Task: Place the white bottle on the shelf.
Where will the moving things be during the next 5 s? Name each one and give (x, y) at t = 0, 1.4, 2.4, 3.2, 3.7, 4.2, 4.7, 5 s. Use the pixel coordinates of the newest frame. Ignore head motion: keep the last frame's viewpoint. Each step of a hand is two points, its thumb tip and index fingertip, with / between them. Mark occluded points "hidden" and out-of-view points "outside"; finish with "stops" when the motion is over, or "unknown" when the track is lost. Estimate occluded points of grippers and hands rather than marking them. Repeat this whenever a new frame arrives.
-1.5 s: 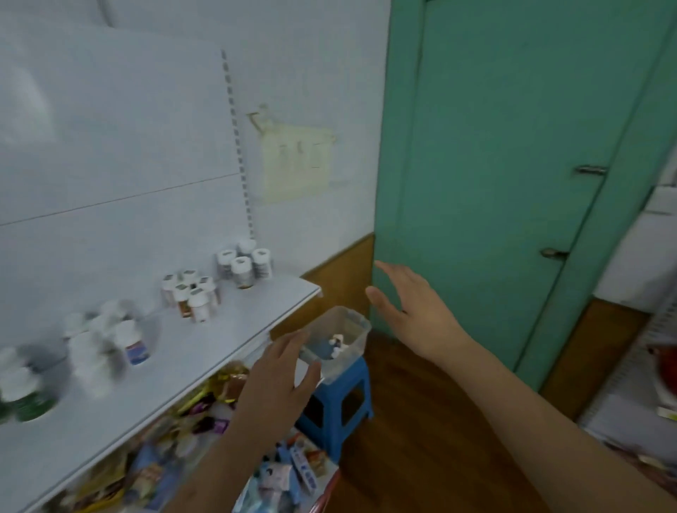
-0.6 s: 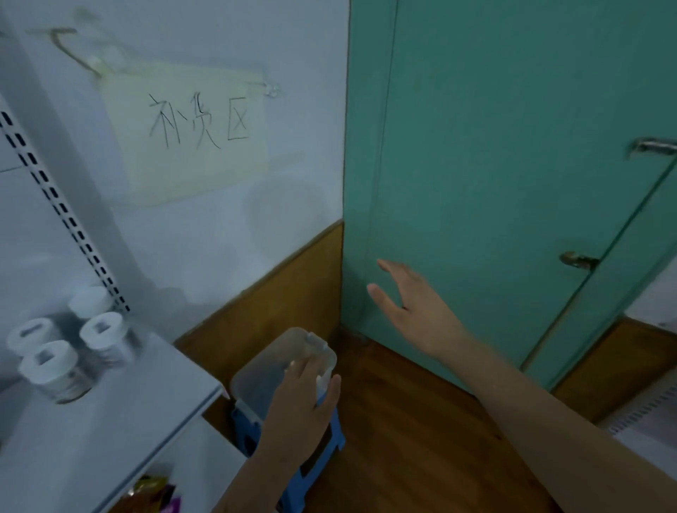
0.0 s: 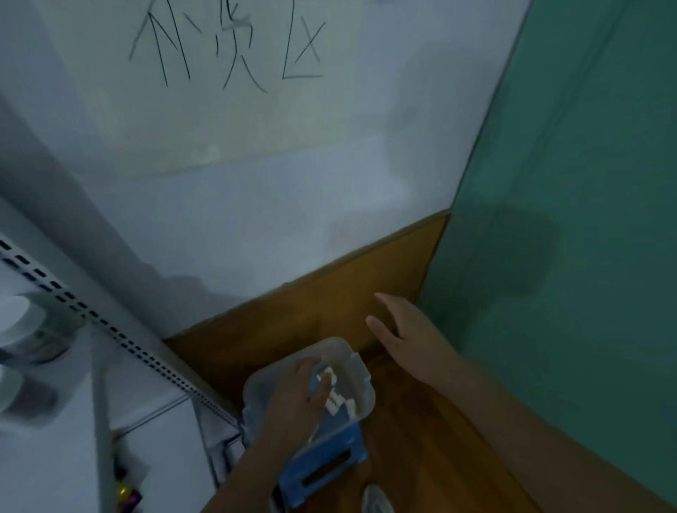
small white bottle with maroon label: hidden (311, 417) (281, 349) hidden hidden hidden hidden hidden
small white bottle with yellow label: hidden (327, 407) (317, 329) hidden hidden hidden hidden hidden
left hand: (332, 370)/(325, 353) (315, 416)/(309, 408) (292, 349)/(286, 341) unknown
right hand: (367, 315)/(376, 290) (325, 414)/(326, 395) (306, 332)/(306, 321) unknown

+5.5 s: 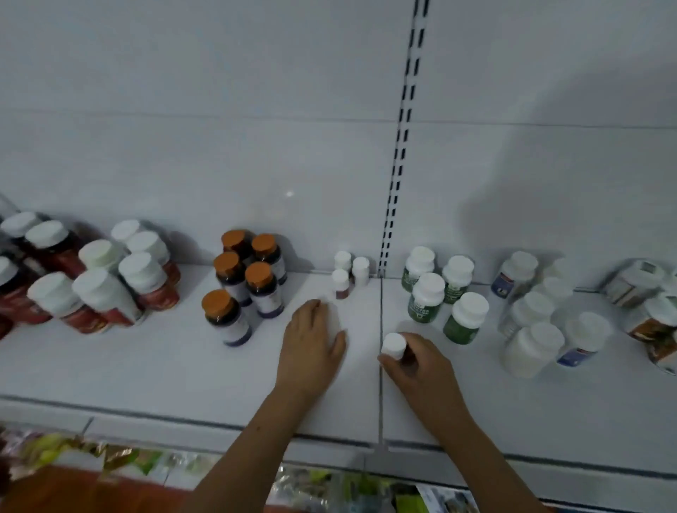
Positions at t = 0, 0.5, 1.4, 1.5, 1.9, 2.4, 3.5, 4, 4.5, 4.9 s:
small white bottle with yellow label: (394, 347) (191, 393) outside outside outside outside hidden hidden hidden hidden
left hand: (342, 332)/(325, 305) (155, 484)/(148, 435) outside outside outside outside outside outside outside outside
right hand: (380, 359)/(388, 344) (171, 416)/(178, 392) outside outside outside outside outside outside outside unknown

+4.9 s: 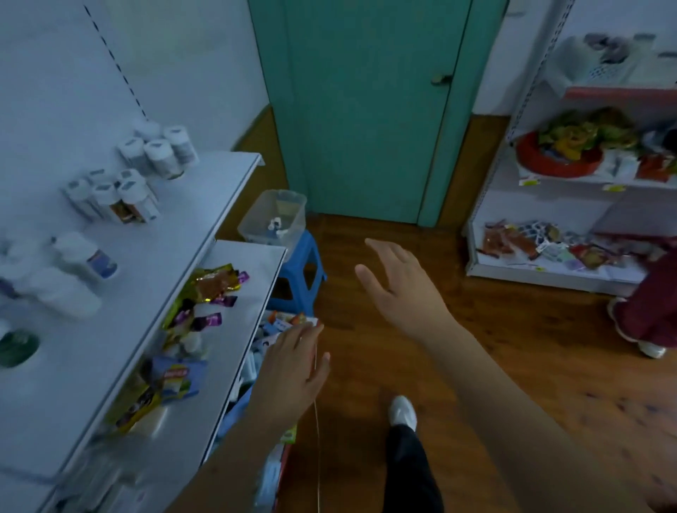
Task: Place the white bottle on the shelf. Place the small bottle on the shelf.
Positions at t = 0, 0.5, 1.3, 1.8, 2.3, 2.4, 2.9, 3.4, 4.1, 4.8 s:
small white bottle with yellow label: hidden hidden hidden (276, 224) (276, 224) (278, 229) (270, 215) (266, 155) (324, 200) (236, 436)
small white bottle with yellow label: hidden hidden hidden (275, 195) (284, 229) (284, 232) (277, 208) (249, 137) (282, 160) (95, 421)
left hand: (329, 351)/(322, 324) (354, 203)/(340, 201) (286, 165)/(281, 172) (279, 202)/(274, 215) (281, 229)/(270, 231) (282, 231)/(272, 231) (276, 217)/(269, 219) (266, 157)/(264, 157) (317, 194)/(317, 208) (234, 437)/(220, 469)
right hand: (358, 264)/(369, 234) (363, 135)/(364, 125) (286, 122)/(285, 121) (288, 186)/(283, 188) (289, 232)/(284, 230) (289, 234)/(285, 232) (281, 211)/(277, 210) (253, 139)/(243, 138) (292, 160)/(282, 154) (105, 398)/(40, 421)

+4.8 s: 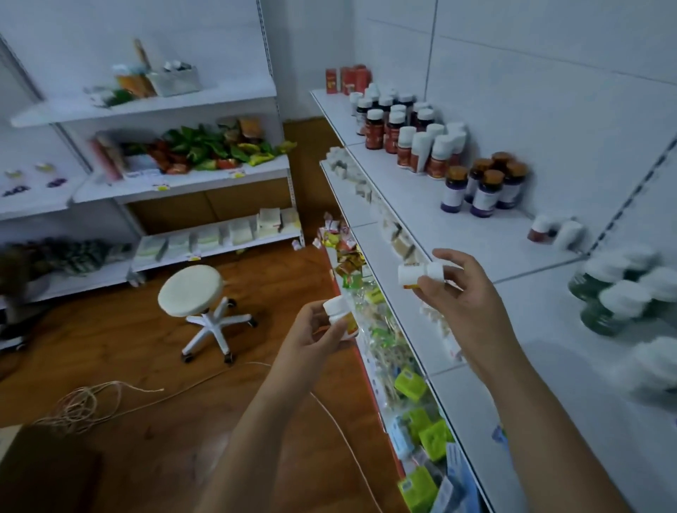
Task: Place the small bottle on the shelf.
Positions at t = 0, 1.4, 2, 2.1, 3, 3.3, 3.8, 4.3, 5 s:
small white bottle with yellow label: (341, 314) (302, 103) (331, 93) (337, 91) (362, 88) (362, 88) hidden hidden hidden
small white bottle with yellow label: (420, 275) (328, 94) (353, 89) (357, 86) (363, 89) (363, 89) hidden hidden hidden
left hand: (346, 319)/(343, 305) (304, 106)/(305, 102) (333, 95)/(334, 92) (339, 94)/(340, 88) (362, 104)/(367, 99) (338, 106)/(344, 98) (310, 148)/(319, 146) (292, 230)/(302, 245) (347, 393)/(374, 439)
right hand: (421, 277)/(432, 252) (330, 89)/(329, 83) (355, 87)/(359, 81) (358, 85)/(361, 80) (353, 104)/(363, 100) (336, 88)/(345, 83) (314, 114)/(327, 113) (273, 224)/(273, 239) (320, 488)/outside

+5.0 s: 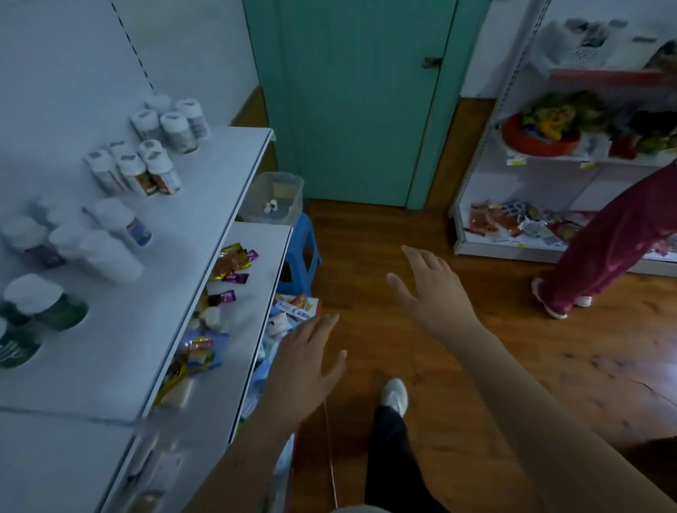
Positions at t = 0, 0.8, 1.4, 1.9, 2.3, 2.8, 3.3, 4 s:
small white bottle with printed label: hidden hidden hidden (283, 214) (283, 214) (289, 225) (278, 203) (312, 148)
small white bottle with maroon label: hidden hidden hidden (270, 190) (270, 190) (276, 206) (269, 188) (287, 96)
left hand: (345, 348)/(336, 313) (340, 153)/(327, 153) (301, 114)/(293, 114) (269, 152)/(262, 167) (285, 205)/(278, 212) (286, 227)/(283, 229) (281, 199)/(277, 204) (319, 145)/(308, 145)
right hand: (390, 272)/(407, 243) (350, 109)/(351, 98) (289, 84)/(287, 79) (261, 142)/(261, 148) (276, 190)/(268, 190) (278, 206)/(273, 207) (269, 188)/(267, 188) (292, 98)/(280, 95)

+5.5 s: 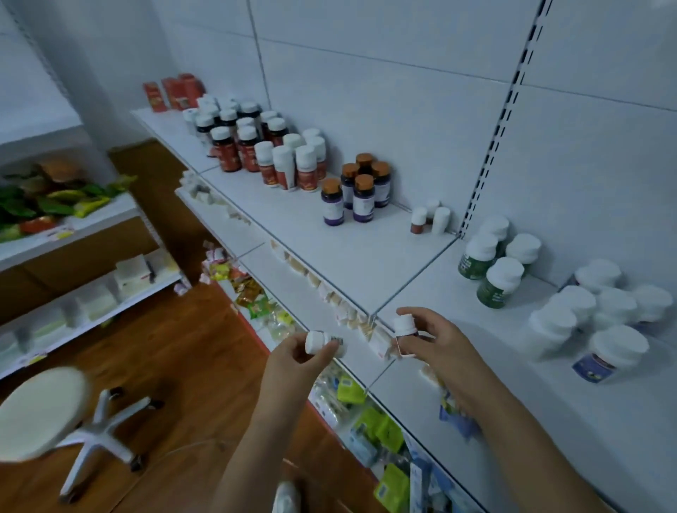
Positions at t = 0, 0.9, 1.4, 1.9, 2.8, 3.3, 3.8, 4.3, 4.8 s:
small white bottle with printed label: (324, 344) (350, 250) (303, 227) (202, 176) (161, 111) (183, 101) (191, 101) (150, 76) hidden
small white bottle with maroon label: (406, 333) (430, 236) stops
left hand: (337, 339)/(329, 339) (341, 265)/(344, 239) (256, 252)/(263, 232) (174, 220)/(173, 203) (150, 141)/(152, 134) (167, 117)/(173, 113) (167, 121)/(174, 116) (155, 128)/(167, 126) (142, 208)/(166, 208)
right hand: (399, 339)/(395, 315) (397, 259)/(417, 246) (292, 236)/(299, 221) (194, 186)/(198, 173) (155, 113)/(162, 107) (182, 108)/(187, 104) (191, 111)/(200, 105) (156, 99)/(168, 92) (147, 163)/(169, 162)

